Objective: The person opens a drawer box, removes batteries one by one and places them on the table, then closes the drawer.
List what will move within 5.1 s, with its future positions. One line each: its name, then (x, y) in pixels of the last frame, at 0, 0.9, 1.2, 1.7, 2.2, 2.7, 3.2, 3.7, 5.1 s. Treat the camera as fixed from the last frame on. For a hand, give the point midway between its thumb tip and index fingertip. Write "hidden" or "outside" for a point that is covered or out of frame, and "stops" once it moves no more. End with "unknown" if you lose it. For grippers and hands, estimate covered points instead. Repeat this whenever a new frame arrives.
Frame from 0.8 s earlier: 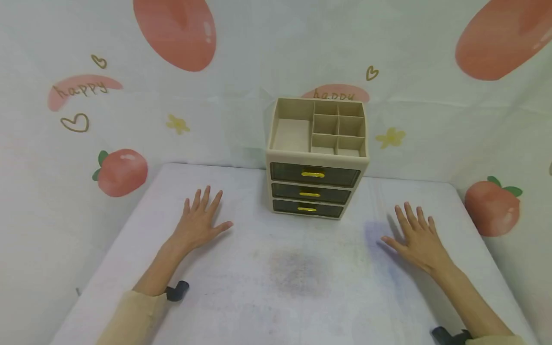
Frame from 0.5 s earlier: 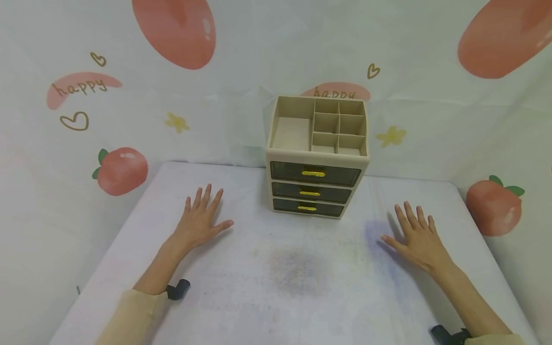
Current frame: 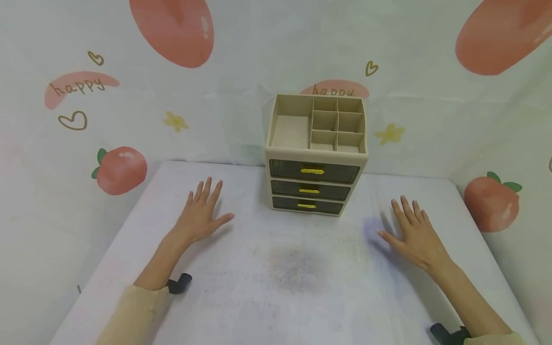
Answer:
left hand: (222, 199) (237, 179) (240, 172) (241, 161) (247, 151) (255, 146) (265, 140) (272, 137) (276, 129)
right hand: (387, 219) (374, 218) (368, 217) (354, 217) (340, 211) (334, 195) (326, 183) (318, 177) (306, 171)

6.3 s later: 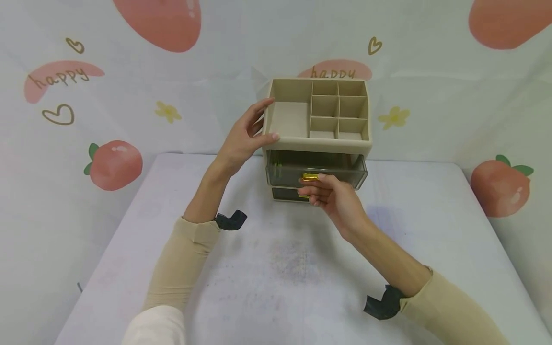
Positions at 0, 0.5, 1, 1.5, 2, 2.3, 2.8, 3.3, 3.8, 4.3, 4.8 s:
translucent gray drawer with gold handle: (315, 172) (315, 179) (315, 186) (316, 192) (313, 196) stops
right hand: (308, 178) (308, 191) (308, 203) (308, 213) (305, 219) (304, 219) (298, 241) (297, 246) (297, 229) (297, 200) (290, 190)

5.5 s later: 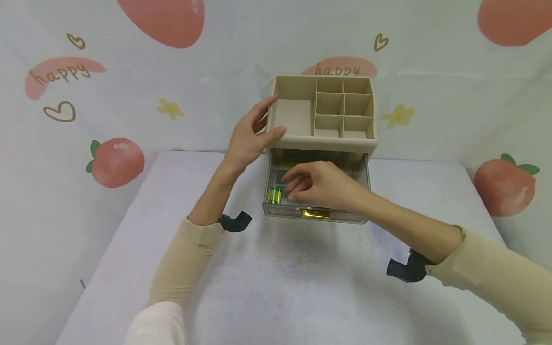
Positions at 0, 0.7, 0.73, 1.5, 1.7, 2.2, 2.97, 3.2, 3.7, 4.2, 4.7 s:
green and gold battery: (279, 196) (279, 196) (279, 196) (280, 196) (281, 194) (280, 192) (280, 190) (282, 189) (286, 182) (299, 175) (314, 187)
right hand: (285, 191) (281, 198) (281, 198) (278, 199) (278, 197) (277, 196) (277, 196) (278, 195) (283, 185) (296, 180) (310, 193)

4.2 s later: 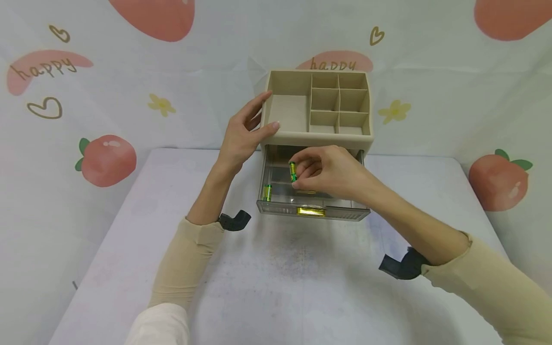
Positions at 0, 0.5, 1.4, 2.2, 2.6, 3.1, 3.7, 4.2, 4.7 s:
green and gold battery: (293, 172) (308, 184) (342, 200) (376, 194) (382, 192) (379, 190) (374, 193) (369, 202) hidden
right hand: (291, 178) (306, 191) (341, 206) (377, 200) (383, 198) (380, 196) (374, 198) (369, 206) (366, 209)

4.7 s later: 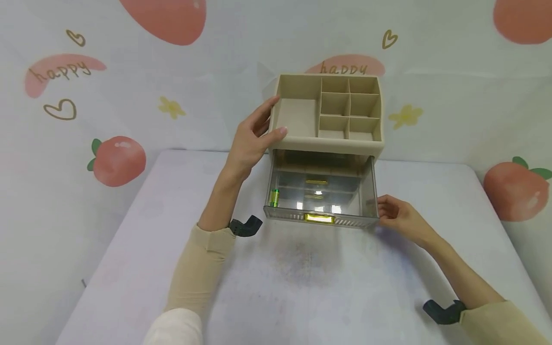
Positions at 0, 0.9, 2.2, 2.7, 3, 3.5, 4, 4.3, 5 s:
right hand: (375, 216) (367, 220) (367, 220) (374, 214) (379, 207) (381, 201) (384, 190) (386, 185) (378, 176)

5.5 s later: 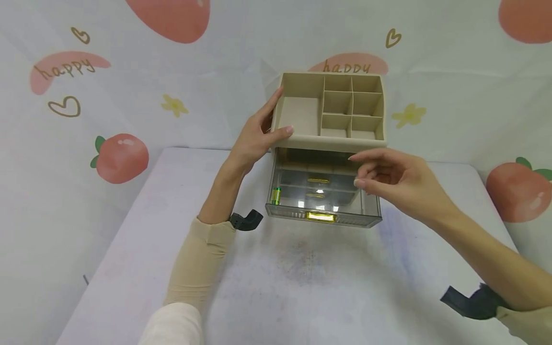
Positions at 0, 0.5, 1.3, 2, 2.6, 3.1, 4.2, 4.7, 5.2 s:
green and gold battery: (276, 196) (276, 196) (276, 196) (276, 196) (276, 196) (276, 196) (277, 194) (279, 192) (286, 182)
right hand: (354, 175) (330, 177) (299, 185) (285, 192) (280, 195) (279, 197) (279, 196) (277, 195) (284, 186)

